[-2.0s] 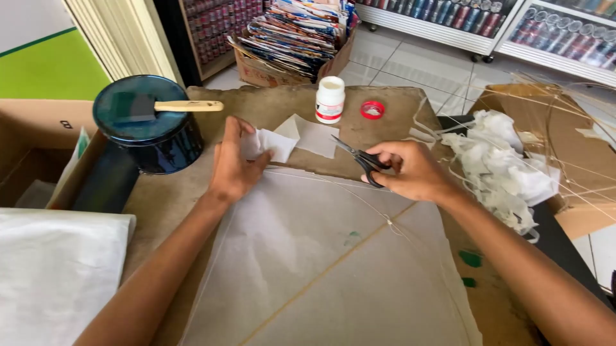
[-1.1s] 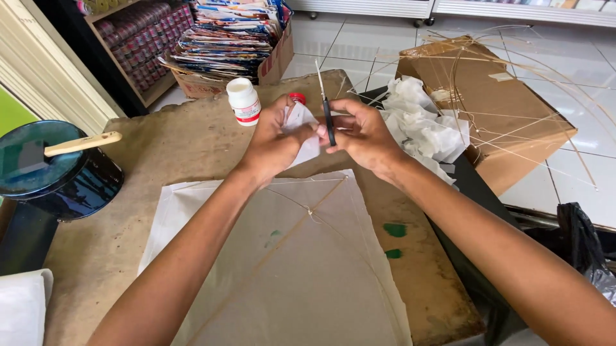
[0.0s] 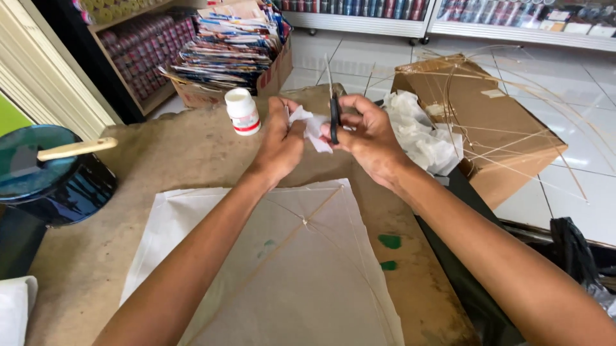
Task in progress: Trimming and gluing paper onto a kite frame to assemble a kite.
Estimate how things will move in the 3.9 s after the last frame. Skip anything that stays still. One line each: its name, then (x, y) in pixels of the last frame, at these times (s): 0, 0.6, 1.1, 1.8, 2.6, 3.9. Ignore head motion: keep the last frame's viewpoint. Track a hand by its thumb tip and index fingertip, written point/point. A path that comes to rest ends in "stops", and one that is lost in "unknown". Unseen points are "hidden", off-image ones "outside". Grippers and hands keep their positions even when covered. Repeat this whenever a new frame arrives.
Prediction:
black-handled scissors: (333, 106) (338, 96) (365, 86) (360, 98) (381, 86) (382, 88)
white paper offcut: (312, 128) (324, 117) (345, 131) (342, 125) hidden hidden
left hand: (298, 120)/(297, 109) (318, 100)/(323, 114) (339, 124)/(321, 113) (347, 138)/(347, 125) (365, 134)/(369, 130) (373, 144)/(375, 151)
right hand: (320, 127)/(328, 104) (327, 120)/(335, 97) (349, 105)/(361, 88) (354, 118)/(358, 103) (373, 101)/(376, 89) (373, 103)/(377, 93)

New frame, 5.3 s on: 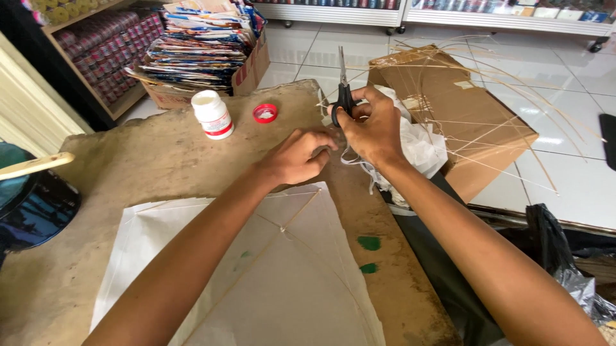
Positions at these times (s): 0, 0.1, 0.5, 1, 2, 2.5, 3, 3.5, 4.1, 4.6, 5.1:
black-handled scissors: (344, 93) (336, 95) (270, 171) (250, 207) (267, 211) (218, 172) (224, 150) (260, 148) (264, 142) (271, 135) (278, 146)
white paper kite with bamboo frame: (243, 272) (243, 272) (243, 272) (245, 294) (229, 294) (226, 282) (244, 285) (242, 280) (242, 284) (230, 269) (214, 266)
left hand: (324, 153)/(334, 152) (307, 154)/(318, 150) (213, 221)/(206, 211) (223, 307)/(212, 266) (217, 297)/(225, 266) (215, 289)/(231, 283) (222, 288)/(238, 295) (220, 283)/(242, 289) (210, 287)/(243, 289) (201, 273)/(232, 276) (214, 267)/(220, 276)
right hand: (334, 112)/(337, 99) (331, 117)/(334, 103) (275, 191)/(270, 166) (270, 223)/(252, 201) (278, 236)/(274, 210) (228, 189)/(218, 170) (236, 165)/(226, 155) (264, 165)/(263, 148) (265, 161)/(267, 138) (276, 154)/(271, 134) (290, 163)/(281, 142)

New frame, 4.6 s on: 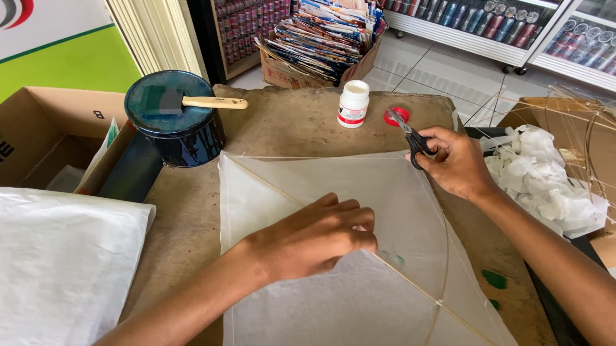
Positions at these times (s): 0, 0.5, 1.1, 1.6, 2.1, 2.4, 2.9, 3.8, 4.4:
black-handled scissors: (413, 138) (412, 151) (426, 157) (427, 155) (421, 141) (415, 142) (413, 139) (417, 132) (417, 132)
white paper kite with bamboo frame: (364, 248) (346, 240) stops
left hand: (336, 241)/(366, 255) (343, 240)/(348, 250) (384, 215)/(385, 197) (384, 163)/(380, 153) (373, 166)/(374, 150) (368, 163)/(372, 148) (378, 168)/(379, 153) (397, 176)/(380, 145) (390, 168)/(382, 150)
right hand: (411, 158)/(412, 137) (418, 171)/(416, 148) (429, 176)/(429, 150) (428, 174)/(432, 151) (421, 160)/(424, 137) (421, 160)/(414, 138) (414, 156)/(412, 135) (420, 151)/(418, 129) (419, 149)/(418, 129)

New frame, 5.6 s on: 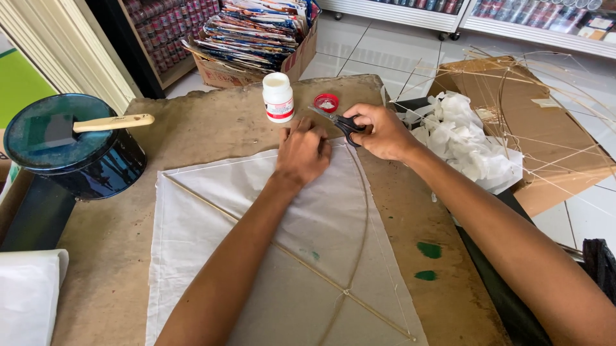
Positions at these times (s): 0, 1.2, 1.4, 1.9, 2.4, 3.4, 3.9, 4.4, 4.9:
black-handled scissors: (342, 123) (344, 122) (346, 121) (343, 124) (346, 119) (363, 134) (366, 139) stops
right hand: (350, 139)/(342, 118) (349, 136)/(341, 117) (350, 134)/(343, 115) (350, 138)/(343, 121) (352, 134)/(344, 117) (369, 154)/(363, 133) (376, 158)/(369, 134) stops

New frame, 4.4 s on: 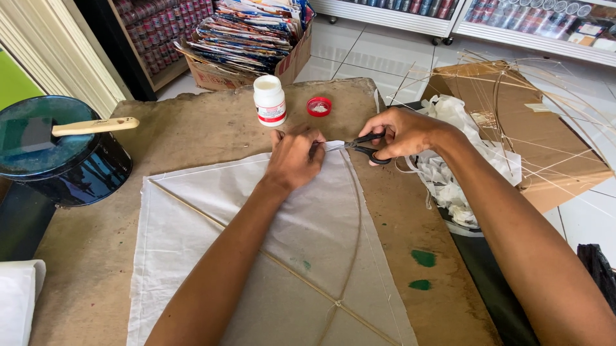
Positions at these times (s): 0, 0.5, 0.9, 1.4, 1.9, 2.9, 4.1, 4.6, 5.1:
right hand: (371, 163)/(363, 138) (372, 160)/(363, 139) (373, 156)/(364, 137) (379, 151)/(367, 135) (371, 158)/(360, 136) (371, 157)/(360, 138) (364, 161)/(354, 138) stops

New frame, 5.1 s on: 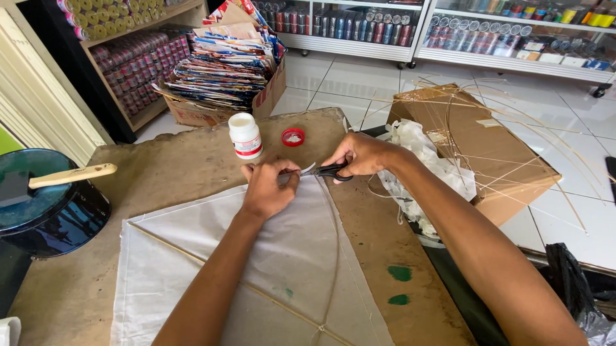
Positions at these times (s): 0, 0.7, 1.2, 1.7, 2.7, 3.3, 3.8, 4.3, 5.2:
left hand: (297, 175)/(301, 172) (286, 167)/(293, 163) (269, 173)/(277, 165) (270, 183)/(271, 178) (273, 184)/(272, 180) (275, 180)/(274, 179) (272, 181)/(274, 179) (270, 181)/(273, 177) (257, 185)/(263, 183)

